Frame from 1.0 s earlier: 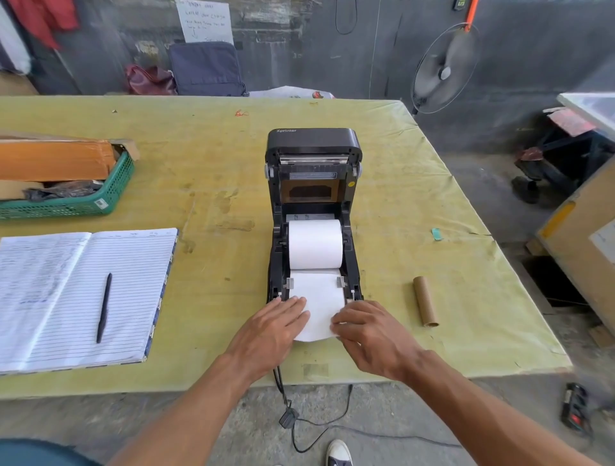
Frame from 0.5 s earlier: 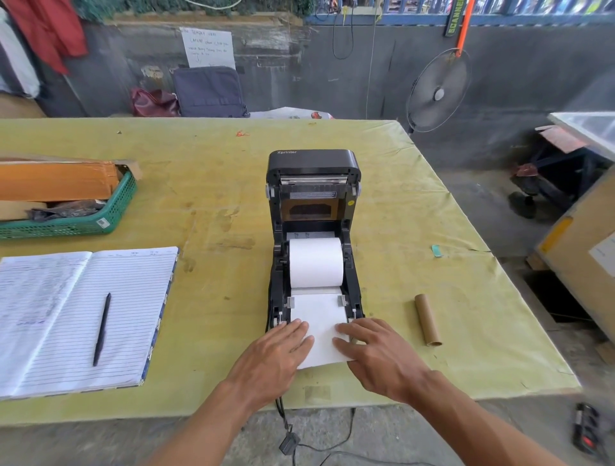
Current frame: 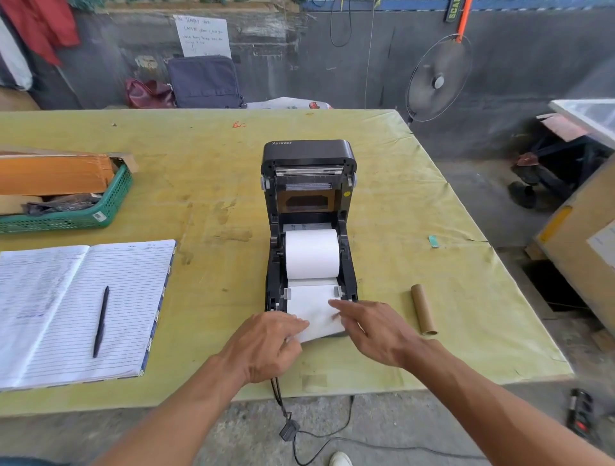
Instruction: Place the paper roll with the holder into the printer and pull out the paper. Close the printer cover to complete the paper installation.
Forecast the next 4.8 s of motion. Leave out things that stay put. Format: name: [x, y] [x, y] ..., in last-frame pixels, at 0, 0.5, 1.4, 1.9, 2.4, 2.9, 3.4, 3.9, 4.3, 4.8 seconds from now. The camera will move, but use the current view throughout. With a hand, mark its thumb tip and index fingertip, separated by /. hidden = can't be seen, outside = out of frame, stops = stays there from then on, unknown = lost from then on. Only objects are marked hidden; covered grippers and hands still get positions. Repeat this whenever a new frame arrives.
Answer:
black label printer with hinged cover: [308, 185] [308, 185] [308, 185] [308, 185] [310, 176] [308, 183] [309, 174] [312, 205] [313, 248] [313, 264]
left hand: [295, 336]/[306, 321] [292, 331]/[293, 331] [302, 293]/[301, 295] [267, 157]/[236, 154] [272, 148]/[272, 181] [258, 178]/[261, 200] [271, 139]/[277, 170] [263, 173]/[268, 213] [271, 246]/[269, 275] [275, 291]/[273, 308]
right hand: [347, 315]/[329, 294] [337, 322]/[332, 312] [332, 297]/[332, 287] [353, 166]/[364, 156] [351, 151]/[352, 180] [356, 183]/[356, 204] [350, 146]/[344, 169] [355, 182]/[370, 217] [350, 244]/[369, 269] [352, 287]/[351, 295]

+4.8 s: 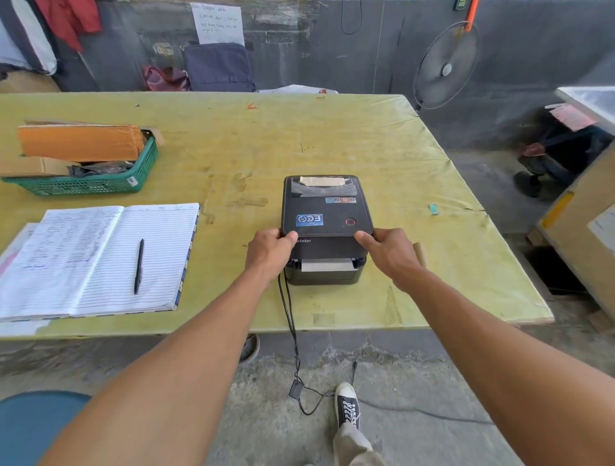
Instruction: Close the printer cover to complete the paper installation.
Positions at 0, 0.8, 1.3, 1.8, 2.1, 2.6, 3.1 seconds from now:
left hand: [293, 231]/[291, 248] [292, 244]/[277, 261] [296, 247]/[280, 220] stops
right hand: [359, 230]/[358, 240] [363, 240]/[364, 255] [358, 241]/[367, 221] stops

